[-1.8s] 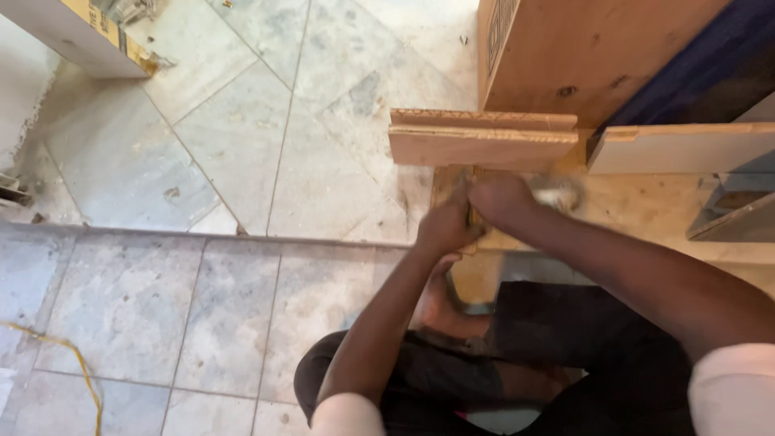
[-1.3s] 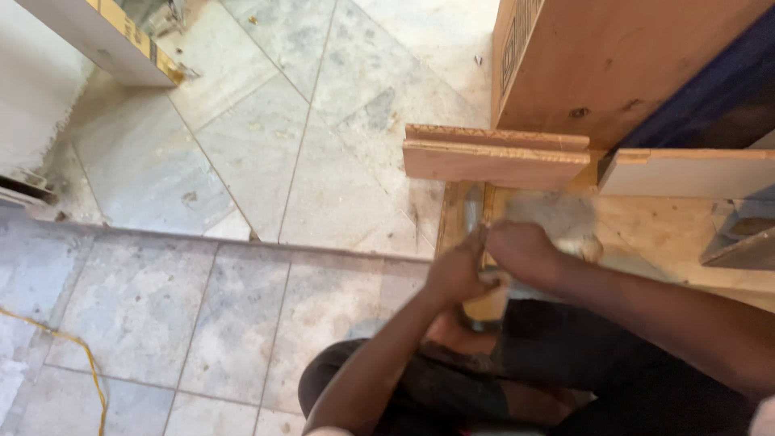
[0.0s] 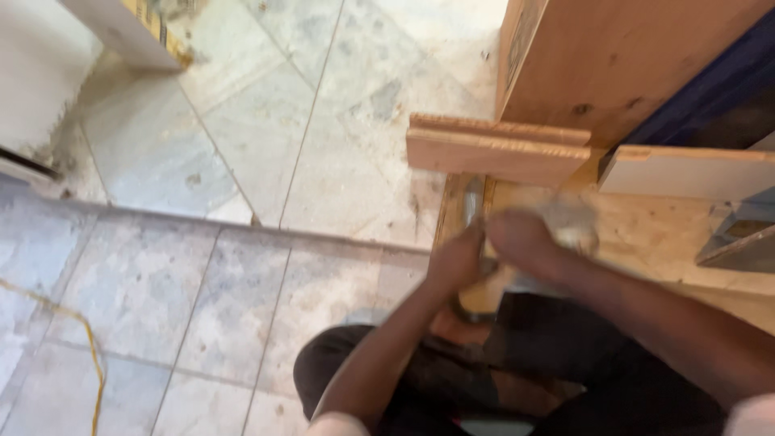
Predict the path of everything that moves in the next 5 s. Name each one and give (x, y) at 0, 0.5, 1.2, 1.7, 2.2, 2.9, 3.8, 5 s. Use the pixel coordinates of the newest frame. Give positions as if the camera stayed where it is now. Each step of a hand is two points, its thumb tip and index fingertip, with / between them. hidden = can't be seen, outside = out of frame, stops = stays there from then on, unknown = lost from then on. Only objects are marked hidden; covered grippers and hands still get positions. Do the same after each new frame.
chisel with green shank and pale wrapped handle: (535, 235) (519, 207) (522, 321) (524, 327) (524, 322) (608, 324) (579, 308) (542, 228)
left hand: (499, 258)/(482, 206) (477, 252)/(460, 229) (515, 309)/(508, 301) (521, 315)/(505, 308) (514, 316)/(515, 299) (520, 307)/(530, 280) (501, 275)/(517, 258) (509, 264)/(489, 216)
right hand: (499, 230)/(497, 226) (508, 209)/(512, 207) (532, 287)/(503, 304) (538, 289)/(507, 307) (528, 288)/(508, 308) (542, 317)/(557, 298) (535, 301)/(542, 281) (519, 233)/(528, 235)

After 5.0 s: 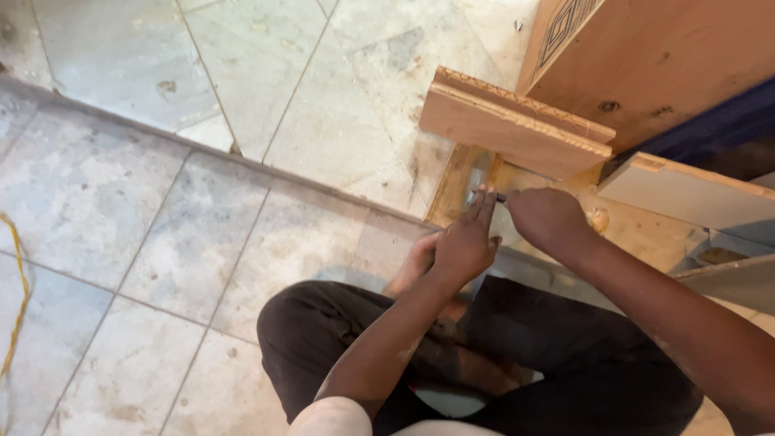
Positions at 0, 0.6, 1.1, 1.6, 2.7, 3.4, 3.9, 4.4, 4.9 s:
chisel with green shank and pale wrapped handle: (541, 207) (549, 198) (545, 189) (554, 213) (547, 188) (544, 186) (549, 217) (545, 186) (547, 221)
left hand: (499, 237)/(491, 185) (505, 232)/(499, 177) (503, 240)/(499, 181) (506, 242)/(506, 180) (503, 234)/(501, 174) (510, 219)/(503, 165) (507, 241)/(502, 185) (514, 226)/(505, 170) (506, 249)/(504, 185)

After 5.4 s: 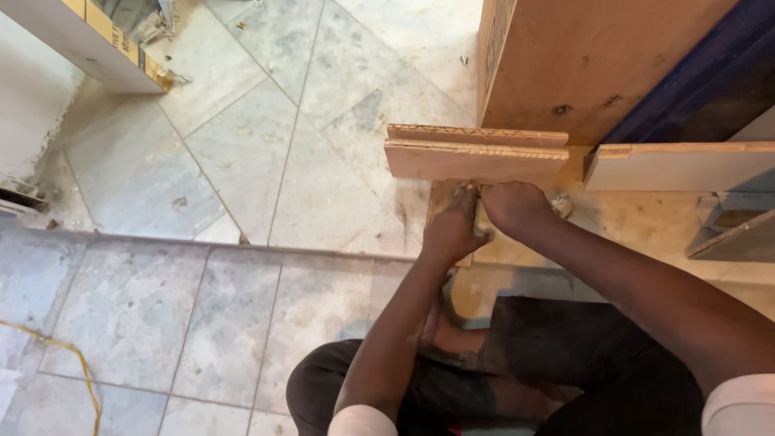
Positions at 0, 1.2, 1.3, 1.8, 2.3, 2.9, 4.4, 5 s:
chisel with green shank and pale wrapped handle: (517, 199) (526, 218) (520, 197) (527, 217) (518, 198) (521, 267) (527, 291) (530, 302)
left hand: (492, 242)/(474, 189) (495, 259)/(475, 202) (493, 245)/(473, 193) (496, 253)/(476, 197) (496, 238)/(476, 189) (512, 340)/(501, 285) (497, 257)/(489, 244) (491, 258)/(488, 252)
right hand: (498, 213)/(503, 216) (500, 217)/(503, 219) (499, 210)/(503, 213) (504, 225)/(506, 226) (501, 208)/(505, 211) (500, 256)/(501, 270) (518, 257)/(501, 282) (516, 261)/(501, 286)

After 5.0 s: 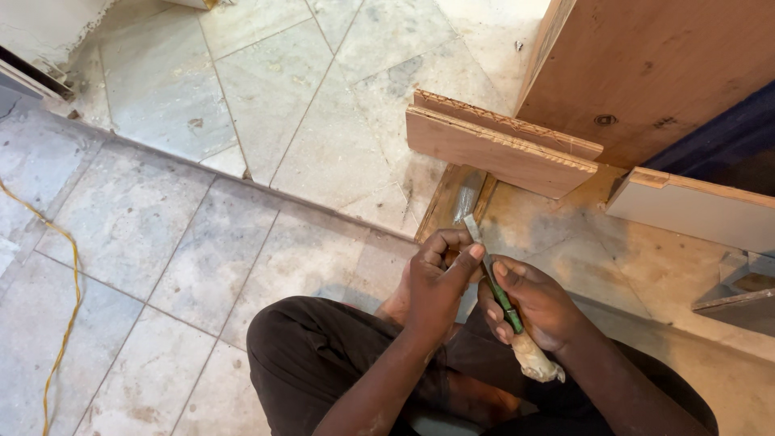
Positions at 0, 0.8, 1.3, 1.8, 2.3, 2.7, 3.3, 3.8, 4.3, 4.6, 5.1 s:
chisel with green shank and pale wrapped handle: (506, 303) (525, 238) (524, 240) (527, 224) (525, 243) (527, 240) (528, 213) (520, 246) (525, 219) (529, 243) (529, 211)
left hand: (477, 250)/(476, 244) (490, 282)/(484, 244) (491, 261)/(477, 217) (505, 247)/(482, 200) (504, 265)/(484, 211) (503, 261)/(487, 208) (507, 240)/(491, 192) (497, 257)/(484, 208) (493, 229)/(485, 196) (491, 255)/(485, 221) (497, 230)/(490, 197)
right hand: (503, 260)/(482, 281) (508, 233)/(501, 212) (497, 231)/(494, 220) (508, 220)/(502, 209) (502, 228)/(503, 225) (512, 235)/(503, 215) (510, 214)/(508, 202) (506, 240)/(501, 220) (504, 215)/(503, 206) (509, 237)/(502, 223) (511, 212)/(507, 202)

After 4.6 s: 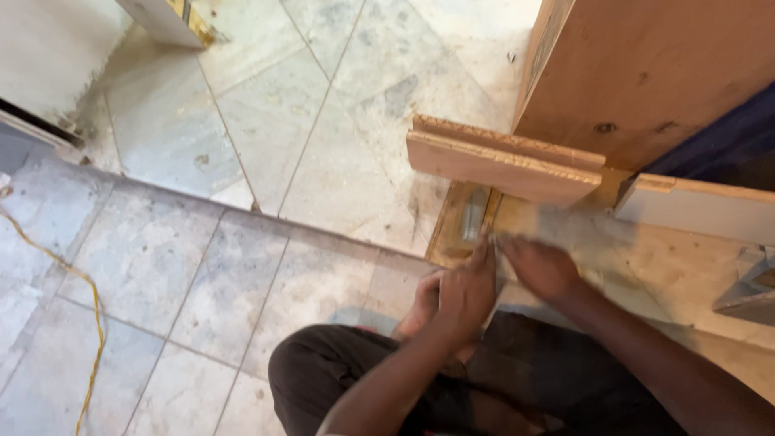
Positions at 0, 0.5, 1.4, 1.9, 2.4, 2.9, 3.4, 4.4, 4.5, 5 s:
chisel with green shank and pale wrapped handle: (533, 259) (531, 226) (534, 253) (531, 222) (531, 245) (536, 232) (527, 298) (522, 318) (520, 318) (517, 311)
left hand: (495, 275)/(486, 240) (499, 249)/(489, 215) (495, 256)/(488, 226) (501, 234)/(491, 214) (499, 246)/(489, 219) (505, 253)/(493, 218) (501, 332)/(489, 289) (488, 341)/(474, 294) stops
right hand: (513, 254)/(504, 240) (512, 229)/(507, 217) (516, 245)/(506, 230) (509, 218)/(505, 208) (510, 239)/(506, 225) (512, 228)/(505, 219) (501, 289)/(507, 291) (490, 287)/(487, 296) (488, 288)/(486, 299) (483, 293)/(485, 299)

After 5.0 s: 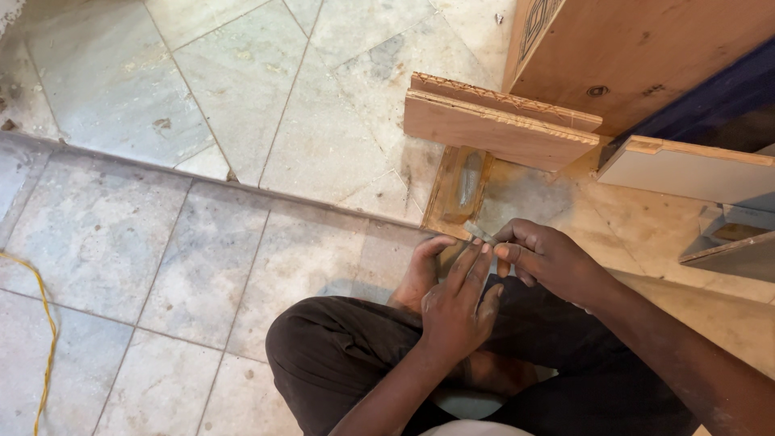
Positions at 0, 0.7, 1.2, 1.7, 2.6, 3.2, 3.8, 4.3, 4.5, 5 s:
chisel with green shank and pale wrapped handle: (527, 264) (540, 226) (540, 201) (541, 205) (543, 214) (539, 184) (540, 209) (541, 187) (543, 210) (544, 189)
left hand: (499, 290)/(487, 247) (504, 270)/(490, 225) (507, 242)/(486, 195) (502, 233)/(486, 191) (494, 240)/(489, 196) (494, 216)/(488, 177) (496, 237)/(484, 195) (498, 221)/(487, 182) (498, 234)/(486, 190) (500, 226)/(488, 185)
right hand: (495, 248)/(492, 255) (509, 225)/(509, 224) (510, 207)/(509, 205) (507, 210)/(512, 207) (506, 218)/(508, 210) (500, 195)/(503, 194) (501, 208)/(503, 208) (501, 191)/(503, 191) (504, 206)/(504, 206) (506, 197)/(507, 196)

